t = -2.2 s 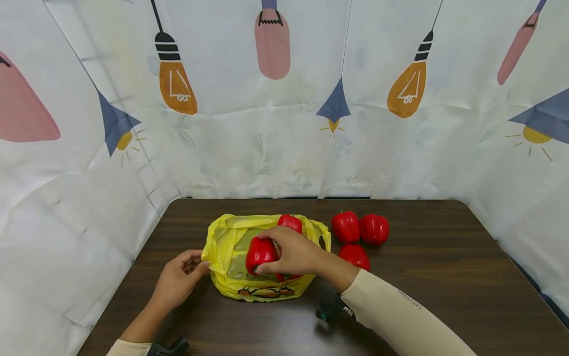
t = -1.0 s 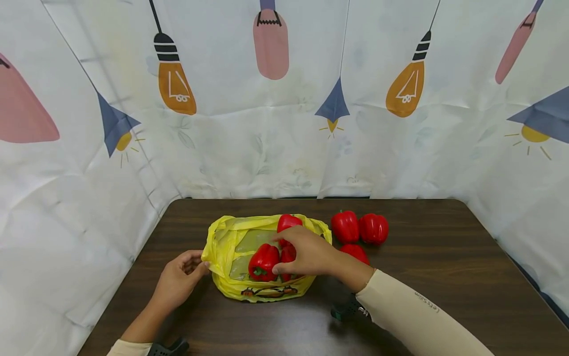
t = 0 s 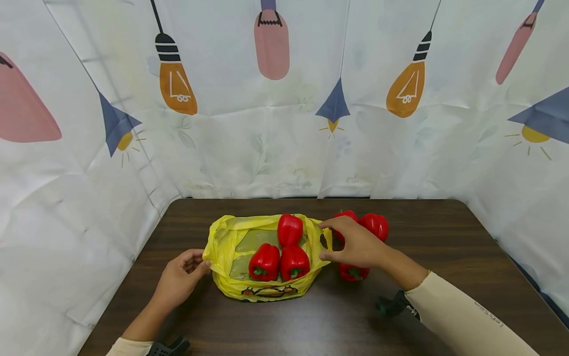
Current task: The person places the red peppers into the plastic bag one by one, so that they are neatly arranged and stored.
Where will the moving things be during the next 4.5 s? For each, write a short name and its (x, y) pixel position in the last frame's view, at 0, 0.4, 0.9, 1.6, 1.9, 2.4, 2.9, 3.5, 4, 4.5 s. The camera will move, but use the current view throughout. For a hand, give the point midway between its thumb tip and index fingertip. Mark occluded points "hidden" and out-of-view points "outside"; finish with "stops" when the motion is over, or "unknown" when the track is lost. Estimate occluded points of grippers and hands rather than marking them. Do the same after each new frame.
red bell pepper: (376, 226) (376, 226) (376, 226) (374, 227) (374, 228) (374, 227) (376, 224) (374, 212) (356, 206) (333, 206)
right hand: (312, 244) (333, 237) (354, 229) (364, 228) (367, 230) (368, 230) (370, 226) (369, 214) (353, 210) (328, 209)

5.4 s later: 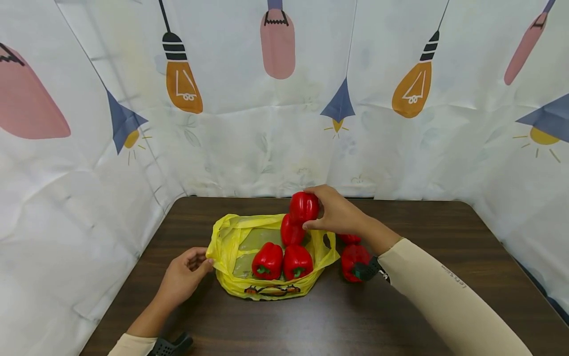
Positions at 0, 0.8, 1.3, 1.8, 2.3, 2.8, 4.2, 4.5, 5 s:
red bell pepper: (304, 207) (281, 215) (273, 217) (268, 220) (272, 226) stops
right hand: (296, 210) (270, 217) (261, 218) (256, 221) (260, 225) (270, 222) (314, 230) (323, 234) (339, 241)

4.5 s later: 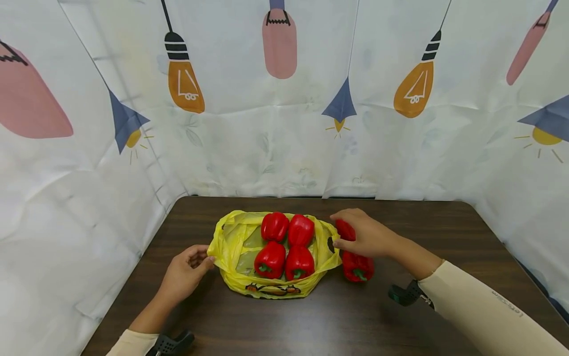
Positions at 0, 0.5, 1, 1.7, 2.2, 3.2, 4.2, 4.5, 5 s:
red bell pepper: (357, 267) (357, 267) (357, 267) (356, 263) (355, 262) (352, 242) (314, 239) (302, 239) (288, 240)
right hand: (324, 233) (340, 241) (349, 255) (351, 265) (352, 267) (352, 246) (309, 245) (298, 245) (283, 245)

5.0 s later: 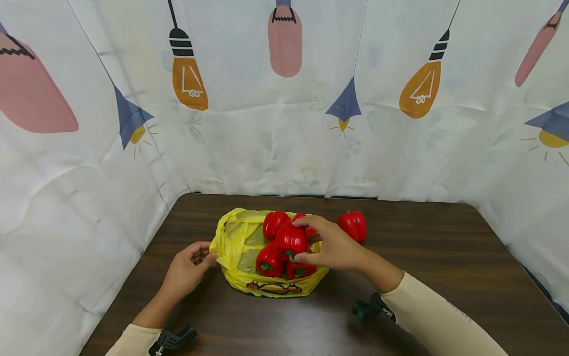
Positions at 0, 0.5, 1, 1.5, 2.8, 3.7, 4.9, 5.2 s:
red bell pepper: (291, 239) (279, 241) (264, 243) (255, 243) (242, 247) (245, 255) stops
right hand: (285, 244) (274, 247) (257, 246) (247, 246) (232, 252) (247, 251) (311, 231) (324, 227)

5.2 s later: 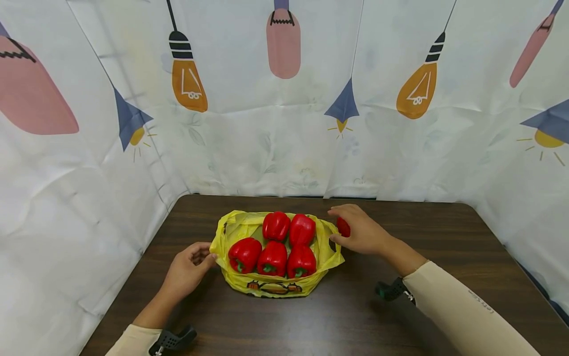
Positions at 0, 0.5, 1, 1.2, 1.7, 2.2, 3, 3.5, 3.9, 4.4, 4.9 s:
red bell pepper: (344, 226) (344, 226) (351, 227) (351, 227) (351, 226) (350, 217) (338, 207) (324, 207) (315, 206) (302, 206) (292, 207)
right hand: (322, 227) (338, 225) (346, 229) (347, 229) (346, 228) (346, 220) (333, 211) (320, 209) (308, 208) (294, 209) (283, 209)

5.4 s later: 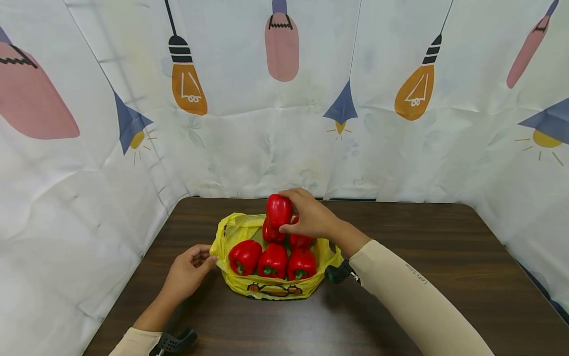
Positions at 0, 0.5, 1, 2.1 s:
red bell pepper: (279, 211) (269, 213) (261, 215) (249, 223)
right hand: (270, 213) (259, 214) (249, 216) (245, 220)

